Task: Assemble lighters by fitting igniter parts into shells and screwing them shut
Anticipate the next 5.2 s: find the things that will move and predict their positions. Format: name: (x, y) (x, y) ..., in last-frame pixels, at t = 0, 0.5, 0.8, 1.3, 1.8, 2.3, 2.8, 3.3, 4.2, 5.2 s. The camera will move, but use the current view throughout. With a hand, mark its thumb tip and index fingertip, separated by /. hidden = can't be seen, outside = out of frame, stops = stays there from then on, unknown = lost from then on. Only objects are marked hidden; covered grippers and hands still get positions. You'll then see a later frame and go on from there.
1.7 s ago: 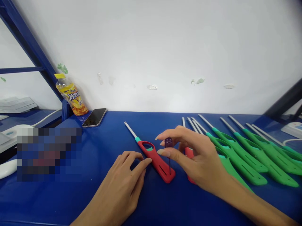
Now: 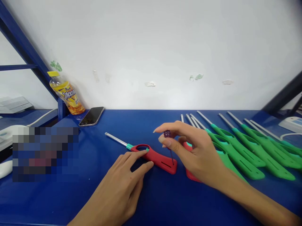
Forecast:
red long-neck lighter: (145, 153) (145, 154) (145, 154) (142, 161) (141, 165) (140, 165) (140, 165) (140, 165) (138, 163) (138, 164)
small purple-handled screwdriver: (169, 143) (169, 144) (169, 144) (169, 144) (169, 146) (168, 146) (168, 145) (169, 147) (172, 146) (176, 152)
left hand: (138, 172)/(156, 162) (139, 173)/(157, 165) (138, 173)/(157, 165) (145, 172)/(156, 163) (134, 171)/(154, 168) (136, 171)/(154, 169) (134, 171)/(155, 169) (135, 171)/(155, 170) (147, 173)/(153, 169) (148, 172)/(152, 169)
right hand: (159, 140)/(154, 134) (159, 140)/(154, 133) (159, 140)/(154, 134) (161, 138)/(154, 133) (161, 139)/(154, 133) (159, 140)/(153, 134) (161, 139)/(154, 134) (161, 139)/(154, 135) (166, 139)/(160, 136) (168, 155)/(167, 134)

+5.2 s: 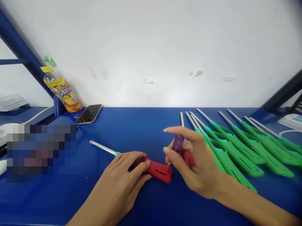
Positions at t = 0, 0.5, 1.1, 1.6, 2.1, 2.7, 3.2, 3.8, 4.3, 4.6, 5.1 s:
small purple-handled screwdriver: (175, 151) (175, 151) (178, 146) (178, 150) (178, 151) (169, 156) (179, 135) (164, 139) (151, 144) stops
left hand: (147, 170)/(150, 168) (147, 169)/(151, 166) (146, 171)/(150, 168) (147, 171)/(151, 167) (146, 170)/(151, 167) (143, 169)/(150, 167) (138, 167)/(152, 164) (132, 168)/(151, 165) (131, 169)/(151, 166) (130, 169)/(151, 165) (132, 166)/(152, 167)
right hand: (167, 153)/(166, 132) (167, 154)/(166, 135) (169, 147)/(169, 126) (167, 151)/(169, 134) (167, 152)/(170, 136) (162, 159)/(155, 144) (173, 135)/(171, 124) (170, 137)/(161, 138) (160, 151)/(153, 152) (160, 151)/(155, 153) (160, 151)/(155, 155)

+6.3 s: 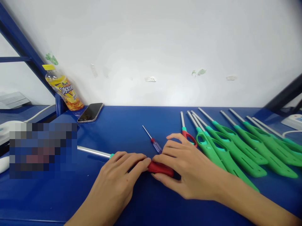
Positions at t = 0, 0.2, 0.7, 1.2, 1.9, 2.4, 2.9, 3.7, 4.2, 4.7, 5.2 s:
red long-neck lighter: (134, 162) (134, 161) (133, 159) (135, 156) stops
left hand: (136, 164)/(152, 163) (135, 165)/(152, 162) (136, 161)/(148, 153) (136, 160)/(145, 158) (140, 161)/(145, 161) (137, 159)/(143, 164) (136, 162)/(142, 163) (137, 162)/(144, 164) (138, 163)/(147, 164) stops
right hand: (153, 173)/(154, 168) (153, 171)/(154, 167) (155, 167)/(155, 166) (156, 163)/(156, 164) (155, 164)/(158, 166) (154, 166)/(158, 167) stops

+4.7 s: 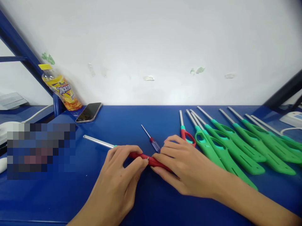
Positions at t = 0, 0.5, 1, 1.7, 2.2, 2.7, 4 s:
left hand: (137, 163)/(148, 164) (138, 164)/(148, 165) (137, 166)/(147, 165) (139, 166)/(149, 166) (142, 163)/(150, 156) (140, 160)/(149, 159) (141, 161)/(149, 163)

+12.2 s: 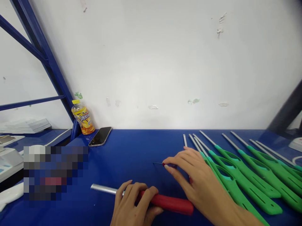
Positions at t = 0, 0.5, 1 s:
red long-neck lighter: hidden (132, 200) (141, 206)
small purple-handled screwdriver: (168, 165) (185, 167) (184, 168)
right hand: (169, 165)/(163, 165) (189, 156)/(180, 154) (187, 158)/(177, 157)

